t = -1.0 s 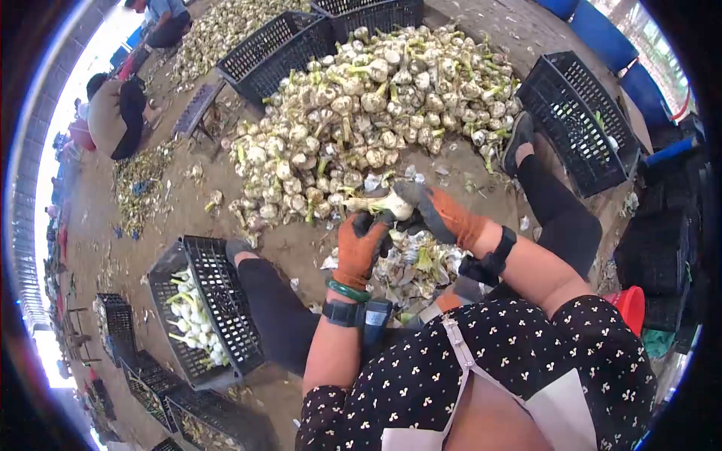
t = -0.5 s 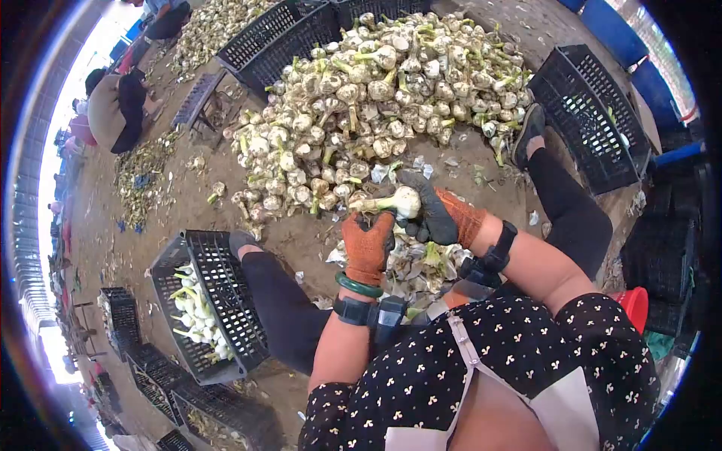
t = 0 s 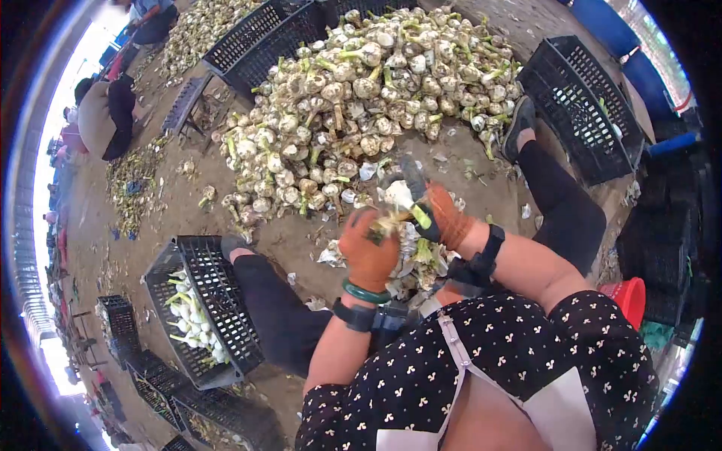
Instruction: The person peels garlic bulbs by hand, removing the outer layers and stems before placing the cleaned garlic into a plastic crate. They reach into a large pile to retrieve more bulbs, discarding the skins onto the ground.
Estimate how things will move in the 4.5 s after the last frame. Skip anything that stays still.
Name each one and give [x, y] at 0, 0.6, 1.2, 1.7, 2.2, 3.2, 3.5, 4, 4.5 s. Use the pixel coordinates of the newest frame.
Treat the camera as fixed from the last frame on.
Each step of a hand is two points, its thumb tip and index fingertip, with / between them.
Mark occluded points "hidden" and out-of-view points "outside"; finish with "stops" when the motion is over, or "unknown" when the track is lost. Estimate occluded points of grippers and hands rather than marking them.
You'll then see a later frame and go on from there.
white garlic bulb with stem: [400, 197] [400, 204] [404, 216] [409, 256] [332, 239] hidden hidden hidden hidden
garlic bulb with green stem: hidden hidden hidden hidden hidden [398, 148] [432, 180] [416, 237] [435, 213]
left hand: [389, 222]/[381, 211] [381, 222]/[352, 208] [383, 235]/[377, 219] [388, 242]/[387, 218] [345, 261]/[345, 249] [333, 246]/[326, 234] [351, 238]/[345, 231] [419, 267]/[409, 238] [420, 255]/[403, 220]
right hand: [416, 177]/[399, 176] [410, 203]/[398, 195] [411, 218]/[397, 204] [416, 253]/[409, 242] [408, 219]/[412, 216] [425, 118]/[396, 132] [437, 167]/[414, 165] [432, 260]/[422, 238] [432, 239]/[427, 203]

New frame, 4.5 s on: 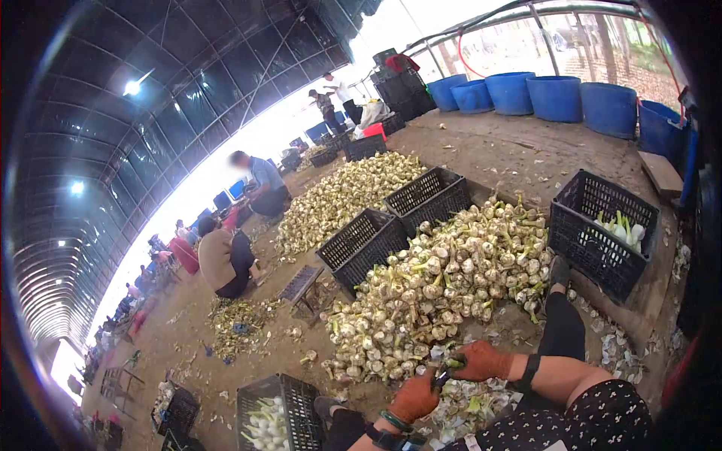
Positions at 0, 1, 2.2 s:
garlic bulb with green stem: [452, 363] [431, 330] [433, 341]
left hand: [441, 386]/[435, 369] [410, 353]/[414, 352] [420, 349]/[421, 343]
right hand: [448, 376]/[451, 359] [432, 346]/[435, 317] [442, 351]/[439, 326]

